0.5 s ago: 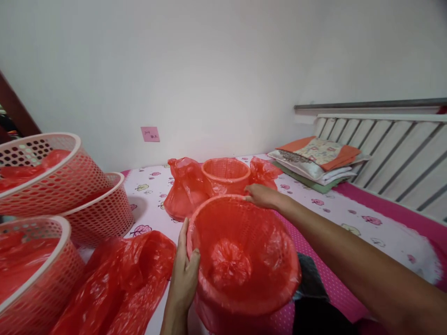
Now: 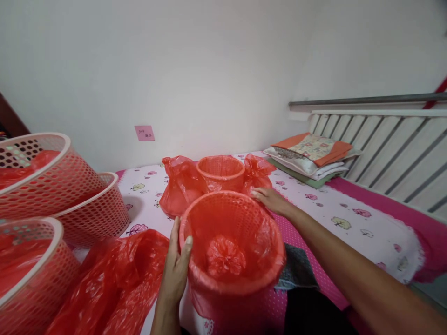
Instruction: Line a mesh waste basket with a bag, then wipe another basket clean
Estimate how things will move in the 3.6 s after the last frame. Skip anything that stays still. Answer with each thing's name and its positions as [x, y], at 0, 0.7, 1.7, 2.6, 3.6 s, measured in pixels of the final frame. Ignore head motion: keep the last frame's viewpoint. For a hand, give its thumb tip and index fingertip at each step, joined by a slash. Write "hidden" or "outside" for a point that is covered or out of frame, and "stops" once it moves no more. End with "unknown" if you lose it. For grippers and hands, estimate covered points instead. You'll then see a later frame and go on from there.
pink mesh waste basket: [232, 259] [229, 251] [225, 247] [227, 257] [233, 268]
red plastic liner bag: [230, 246] [231, 244] [227, 240] [229, 253] [234, 261]
left hand: [188, 235]/[177, 218] [181, 262]/[186, 261] [183, 273]/[184, 272] [184, 225]/[182, 210] [192, 236]/[190, 210]
right hand: [251, 192]/[251, 200] [285, 238]/[282, 246] [278, 238]/[278, 244] [281, 253]/[273, 253] unknown

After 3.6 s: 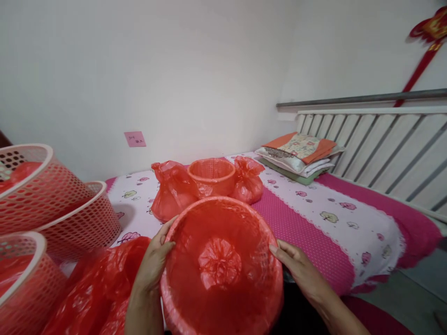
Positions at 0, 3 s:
pink mesh waste basket: [222, 270] [314, 208]
red plastic liner bag: [221, 263] [317, 196]
left hand: [180, 242]/[179, 215] [176, 233]/[179, 231]

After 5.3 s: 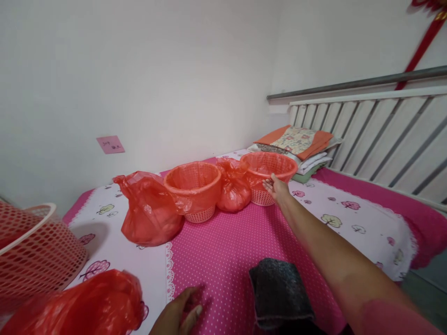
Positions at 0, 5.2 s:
grey cleaning cloth: [281, 293] outside
right hand: [270, 173]/[271, 177] outside

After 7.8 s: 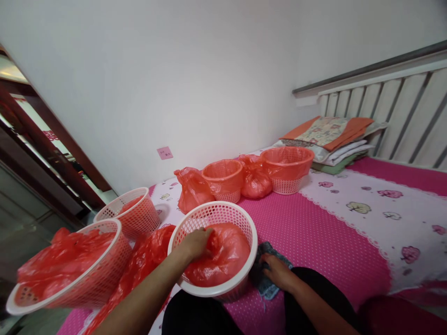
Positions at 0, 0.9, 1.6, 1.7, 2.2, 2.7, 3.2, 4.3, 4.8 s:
grey cleaning cloth: [268, 270] [267, 271] [263, 284] stops
filled red plastic bag: [218, 254] [212, 250] [207, 251] [208, 250] [213, 251] [209, 256] [211, 255] [213, 254] [209, 248]
left hand: [210, 256]/[214, 233] [191, 232]/[186, 210] [188, 232]/[187, 228] [191, 235]/[190, 231] [189, 234]/[180, 218] [181, 234]/[178, 228] [186, 240]/[185, 231] [201, 231]/[201, 220] [172, 211]/[181, 211]
right hand: [268, 271]/[259, 265] [268, 255]/[263, 249] [221, 245]/[212, 220] [216, 242]/[207, 231] [222, 221]/[218, 211] [230, 220]/[225, 226] [202, 226]/[209, 230] [201, 215]/[202, 215] [219, 204]/[205, 196]

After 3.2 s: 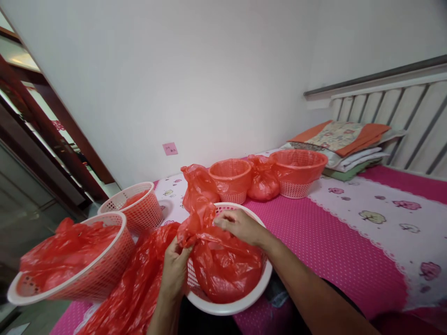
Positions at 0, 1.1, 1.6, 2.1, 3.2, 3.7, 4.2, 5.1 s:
filled red plastic bag: [222, 257] [225, 256] [221, 249] stops
left hand: [196, 239]/[194, 230] [212, 231]/[211, 219] [181, 208]/[189, 208] [180, 211]/[188, 213] [188, 215]/[191, 211] [195, 216]/[198, 216] [180, 215]/[187, 213] [185, 221]/[187, 216]
right hand: [214, 225]/[220, 230] [214, 213]/[213, 213] [236, 203]/[218, 194] [236, 207]/[233, 204] unknown

